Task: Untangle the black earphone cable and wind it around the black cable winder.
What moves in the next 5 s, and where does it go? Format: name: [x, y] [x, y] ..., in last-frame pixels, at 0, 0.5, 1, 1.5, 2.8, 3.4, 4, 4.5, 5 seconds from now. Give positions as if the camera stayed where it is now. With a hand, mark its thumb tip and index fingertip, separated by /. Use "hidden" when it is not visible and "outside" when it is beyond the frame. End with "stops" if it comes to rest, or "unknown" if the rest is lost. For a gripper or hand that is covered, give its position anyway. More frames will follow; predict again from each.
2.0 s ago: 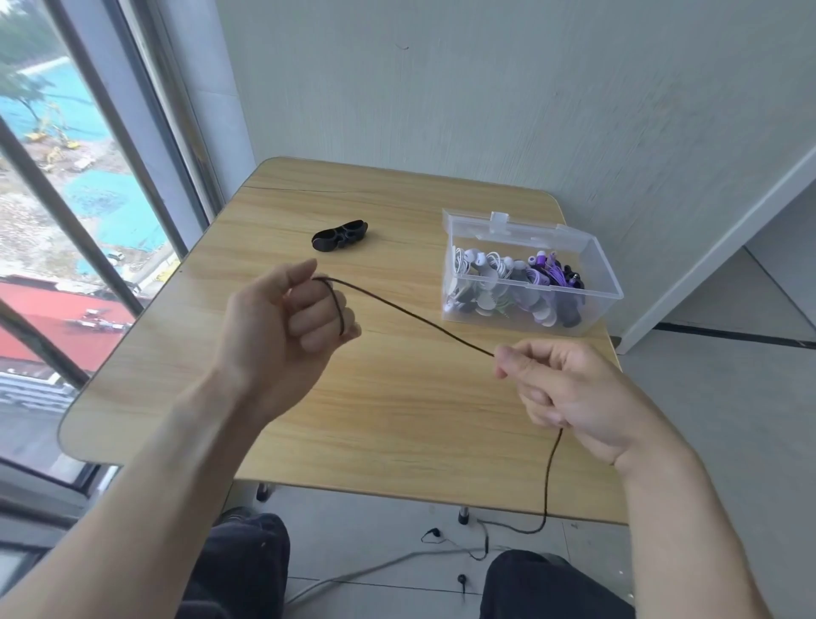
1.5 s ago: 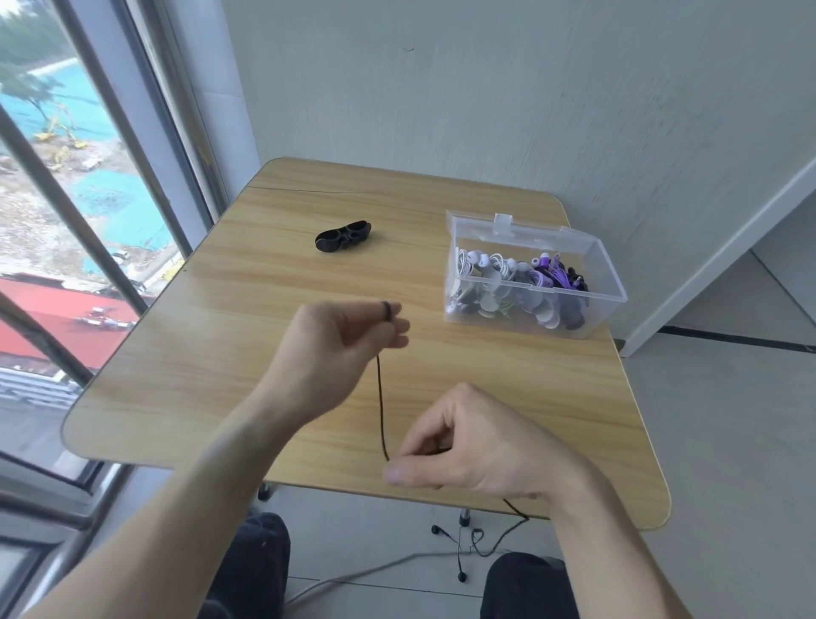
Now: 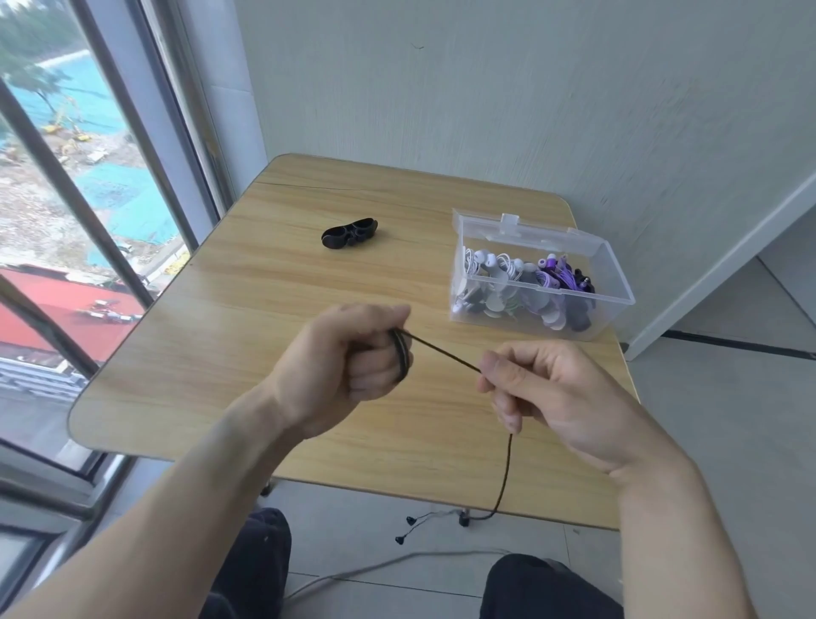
black wired earphones: [440, 350] [460, 326] [373, 374] [426, 352] [408, 315] [446, 374] [395, 303] [444, 382] [406, 326]
left hand: [407, 321]/[347, 339] [434, 320]/[397, 375] [394, 298]/[408, 296] [422, 313]/[365, 349] [373, 282]/[374, 305] [440, 356]/[420, 417] [385, 292]/[416, 282] [446, 361]/[429, 414] [382, 279]/[373, 324]
right hand: [485, 364]/[484, 398] [519, 312]/[513, 346] [369, 424]/[370, 456] [471, 352]/[483, 401] [460, 370]/[456, 406] [462, 364]/[448, 397] [429, 377]/[436, 424] [409, 415]/[417, 459] [463, 391]/[458, 424]

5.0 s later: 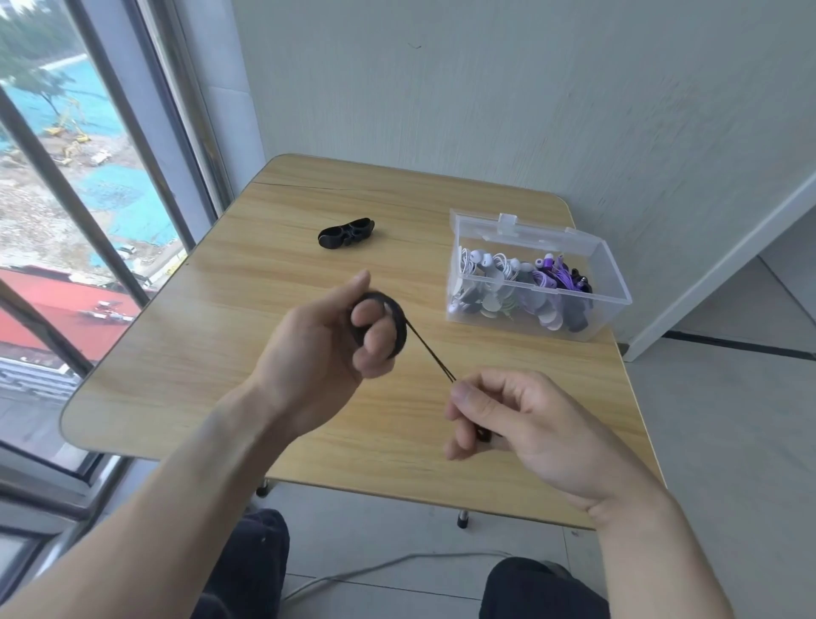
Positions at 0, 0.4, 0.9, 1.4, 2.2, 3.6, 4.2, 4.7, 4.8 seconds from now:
black wired earphones: [398, 325] [435, 331] [492, 393] [413, 369] [455, 352] [432, 356] [445, 362] [442, 400] [438, 400]
black cable winder: [345, 232] [345, 232] [345, 232] [345, 232] [345, 232] [392, 331] [392, 368] [418, 375] [419, 377]
left hand: [374, 278]/[364, 323] [446, 361]/[452, 346] [464, 351]/[440, 407] [414, 338]/[414, 390] [345, 272]/[347, 256] [414, 337]/[403, 337] [429, 366]/[419, 360] [412, 401]/[421, 377] [401, 401]/[432, 367]
right hand: [455, 391]/[450, 425] [438, 391]/[431, 423] [455, 384]/[455, 404] [427, 374]/[407, 353] [479, 339]/[459, 349] [452, 344]/[423, 342] [453, 351]/[431, 340] [441, 377]/[414, 388] [441, 376]/[419, 389]

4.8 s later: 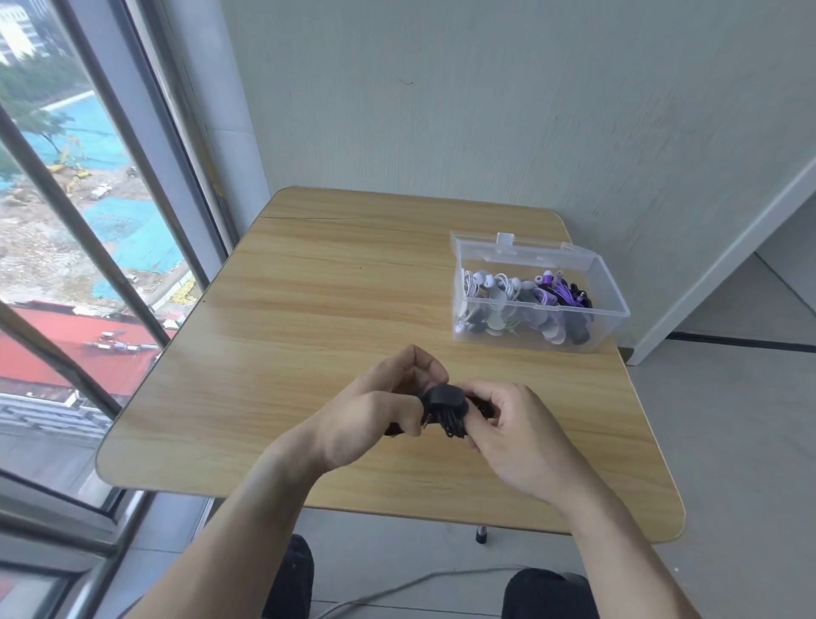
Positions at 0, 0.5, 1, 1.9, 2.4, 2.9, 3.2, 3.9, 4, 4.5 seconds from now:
black wired earphones: [453, 421] [459, 412] [480, 383] [471, 390] [457, 378] [459, 386] [459, 382] [451, 400] [446, 398] [456, 407]
black cable winder: [433, 401] [445, 376] [460, 386] [445, 394] [436, 384] [448, 392] [444, 380] [436, 394] [430, 394] [437, 414]
left hand: [419, 425]/[445, 390] [465, 388]/[471, 379] [479, 402]/[472, 378] [464, 405]/[461, 381] [442, 384]/[460, 378] [450, 408]/[478, 383] [453, 396]/[477, 381] [434, 405]/[446, 412] [426, 403]/[439, 403] [449, 416]/[462, 418]
right hand: [454, 398]/[434, 411] [448, 393]/[437, 408] [456, 383]/[433, 393] [469, 384]/[461, 338] [455, 387]/[447, 358] [470, 388]/[455, 357] [459, 383]/[470, 383] [451, 398]/[440, 371] [448, 399]/[435, 383] [457, 414]/[452, 413]

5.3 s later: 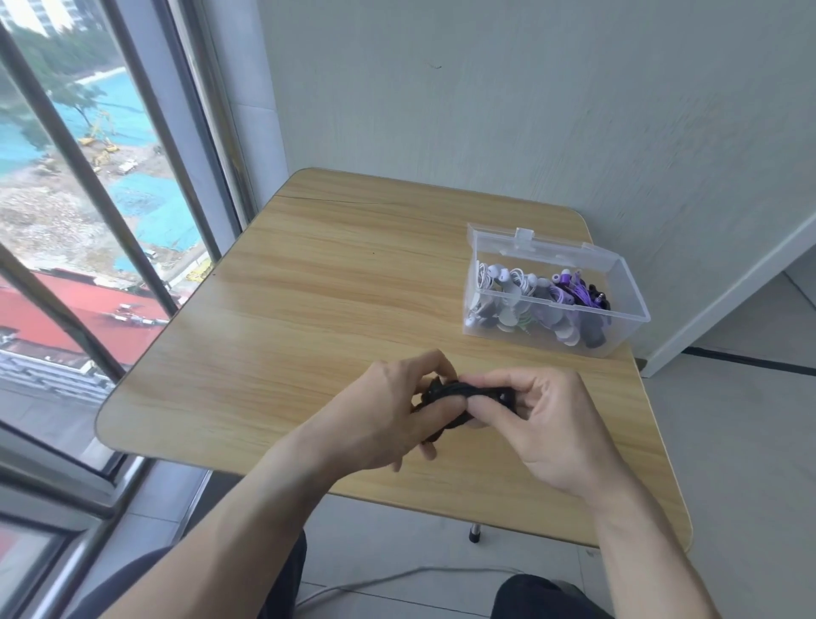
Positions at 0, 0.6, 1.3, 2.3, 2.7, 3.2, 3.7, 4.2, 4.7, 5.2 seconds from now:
black wired earphones: [465, 391] [466, 375] [472, 361] [453, 347] [452, 361] [423, 396] [433, 350] [562, 272] [527, 285] [494, 316]
black cable winder: [440, 398] [442, 392] [441, 385] [431, 359] [435, 362] [449, 379] [453, 344] [580, 271] [531, 294] [482, 313]
clear plastic storage box: [549, 295] [549, 295] [549, 295] [549, 295] [549, 295] [549, 295] [549, 295] [549, 295] [543, 287] [493, 317]
left hand: [467, 396]/[454, 392] [440, 364]/[440, 385] [442, 351]/[448, 368] [452, 342]/[451, 345] [439, 339]/[448, 352] [441, 354]/[443, 378] [426, 330]/[437, 339] [507, 328]/[506, 274] [483, 354]/[493, 276] [405, 268]/[401, 309]
right hand: [470, 402]/[460, 379] [458, 379]/[442, 361] [463, 368]/[471, 349] [463, 350]/[467, 352] [469, 346]/[471, 347] [431, 384]/[435, 361] [461, 348]/[436, 339] [600, 246]/[585, 278] [532, 255]/[544, 293] [617, 272]/[613, 262]

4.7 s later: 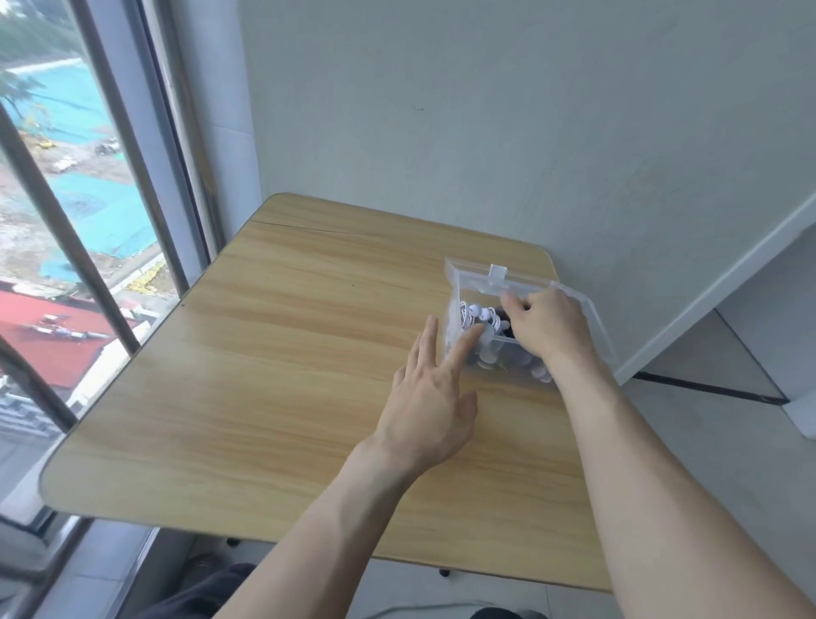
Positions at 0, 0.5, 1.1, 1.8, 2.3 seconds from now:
black wired earphones: [509, 328] [482, 362] [447, 348] [438, 346] [430, 310]
black cable winder: [513, 337] [471, 359] [436, 345] [430, 344] [425, 308]
clear plastic storage box: [523, 329] [482, 363] [455, 346] [452, 350] [442, 311]
left hand: [467, 394]/[478, 319] [396, 312]/[391, 353] [358, 326]/[347, 265] [383, 311]/[406, 291] [385, 315]/[357, 273]
right hand: [510, 296]/[520, 332] [592, 320]/[588, 310] [557, 336]/[542, 316] [473, 365]/[451, 335] [447, 344]/[445, 299]

